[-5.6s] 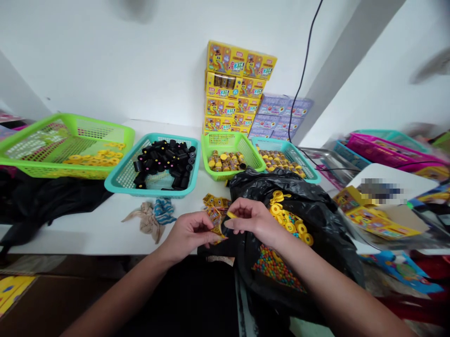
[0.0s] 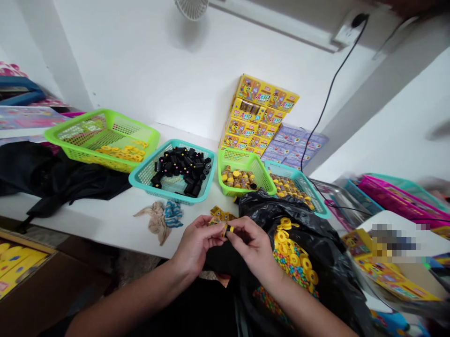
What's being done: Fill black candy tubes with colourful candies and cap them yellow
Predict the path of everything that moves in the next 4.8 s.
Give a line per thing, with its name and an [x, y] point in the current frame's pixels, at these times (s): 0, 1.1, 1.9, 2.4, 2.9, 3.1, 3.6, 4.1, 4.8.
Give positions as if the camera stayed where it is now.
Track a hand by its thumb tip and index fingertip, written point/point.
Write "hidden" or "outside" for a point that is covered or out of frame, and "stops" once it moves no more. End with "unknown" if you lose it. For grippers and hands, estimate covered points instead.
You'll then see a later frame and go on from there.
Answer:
yellow printed sleeve label: [221, 231] [228, 235] [230, 236] [227, 236] [229, 242] [224, 238] [228, 227] [228, 229] [227, 222]
left hand: [224, 224]/[216, 221] [229, 229]/[228, 219] [231, 233]/[232, 223] [231, 229]/[232, 215] [232, 230]/[231, 226] [231, 227]/[230, 226] [229, 221]/[225, 225] [224, 216]/[230, 227] [222, 216]/[228, 218]
right hand: [231, 232]/[227, 227] [228, 239]/[232, 222] [231, 241]/[231, 227] [235, 229]/[234, 218] [231, 235]/[232, 232] [230, 240]/[233, 229] [228, 236]/[228, 224] [235, 237]/[230, 224] [231, 234]/[227, 219]

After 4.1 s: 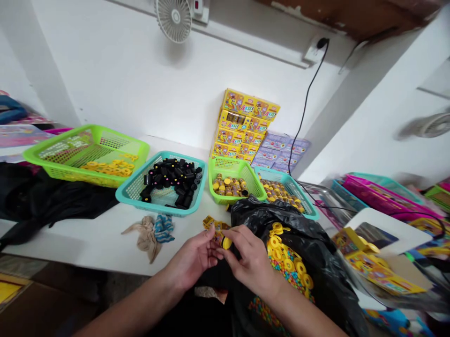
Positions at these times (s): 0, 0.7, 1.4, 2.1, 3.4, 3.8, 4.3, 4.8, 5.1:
left hand: [215, 226]/[222, 237] [214, 226]/[219, 227] [216, 227]/[219, 230] [216, 229]/[220, 232] [211, 227]/[216, 229] [216, 232]/[218, 234] [214, 229]/[217, 232] [215, 229]/[219, 230] [216, 231]/[215, 232]
right hand: [226, 247]/[221, 234] [222, 244]/[217, 229] [220, 244]/[214, 234] [223, 244]/[217, 239] [219, 247]/[212, 233] [222, 245]/[214, 240] [222, 246]/[214, 238] [225, 244]/[220, 240] [228, 248]/[218, 246]

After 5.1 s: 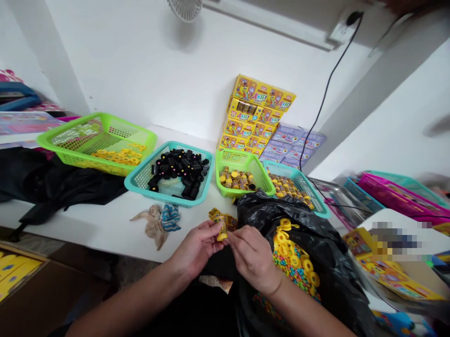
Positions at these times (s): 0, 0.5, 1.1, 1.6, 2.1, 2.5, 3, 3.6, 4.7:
black candy tube with yellow cap: [221, 230] [223, 228] [222, 234] [218, 235] [219, 236] [221, 232] [222, 233] [223, 244] [222, 233]
yellow printed sleeve label: [221, 227] [223, 226] [221, 230] [217, 231] [218, 232] [220, 229] [221, 229] [223, 241] [221, 229]
left hand: [222, 224]/[222, 225] [219, 221]/[226, 224] [222, 224]/[217, 227] [220, 224]/[215, 227] [222, 226]/[218, 229] [224, 227]/[219, 218] [222, 221]/[223, 224] [228, 237]/[222, 238] [221, 222]/[225, 228]
right hand: [234, 242]/[224, 239] [229, 241]/[226, 233] [221, 245]/[224, 233] [228, 247]/[221, 238] [228, 246]/[222, 243] [225, 242]/[226, 234] [226, 240]/[221, 233] [221, 252]/[224, 241] [226, 241]/[220, 232]

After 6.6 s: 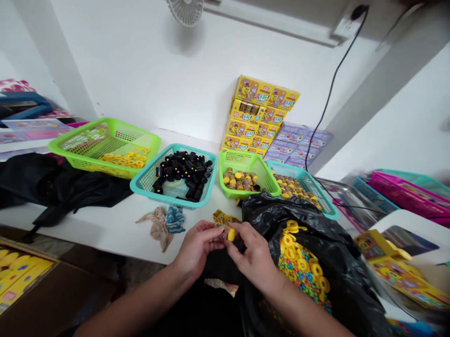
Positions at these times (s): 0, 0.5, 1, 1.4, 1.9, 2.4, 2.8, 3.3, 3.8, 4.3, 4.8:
black candy tube with yellow cap: [226, 234] [229, 232] [225, 235] [224, 235] [227, 237] [229, 239] [237, 233] [237, 233] [234, 237] [233, 241] [226, 237]
yellow printed sleeve label: [223, 234] [226, 233] [223, 237] [222, 236] [226, 240] [228, 243] [235, 236] [235, 240] [233, 243] [233, 245] [224, 240]
left hand: [224, 227]/[218, 226] [226, 228]/[222, 232] [226, 231]/[223, 234] [223, 229]/[221, 236] [225, 233]/[226, 229] [229, 234]/[231, 227] [232, 242]/[234, 227] [228, 245]/[231, 234] [238, 253]/[236, 245] [234, 237]/[234, 237] [225, 232]/[227, 225]
right hand: [229, 240]/[227, 226] [231, 236]/[229, 223] [230, 236]/[227, 231] [229, 239]/[226, 232] [232, 232]/[228, 225] [228, 234]/[233, 233] [241, 224]/[244, 226] [238, 230]/[237, 222] [237, 227]/[241, 228] [236, 227]/[242, 232] [231, 236]/[228, 233]

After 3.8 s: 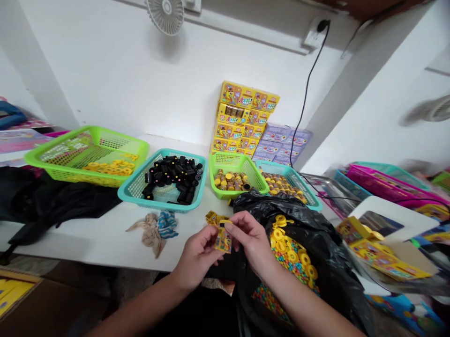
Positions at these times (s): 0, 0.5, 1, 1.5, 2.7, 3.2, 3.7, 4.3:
black candy tube with yellow cap: [224, 235] [224, 239] [217, 235] [219, 246] [217, 238] [217, 234] [217, 231] [219, 231]
yellow printed sleeve label: [224, 241] [223, 243] [215, 239] [218, 250] [213, 241] [214, 232] [215, 228] [219, 227]
left hand: [228, 250]/[226, 243] [225, 235]/[225, 235] [216, 230]/[217, 225] [215, 228]/[221, 233] [216, 233]/[217, 230] [213, 223]/[218, 226] [214, 222]/[217, 221] [219, 223]/[220, 225]
right hand: [227, 224]/[231, 225] [225, 225]/[232, 229] [221, 234]/[219, 231] [220, 237]/[226, 235] [216, 245]/[219, 236] [218, 244]/[216, 233] [220, 238]/[215, 228] [224, 235]/[218, 233]

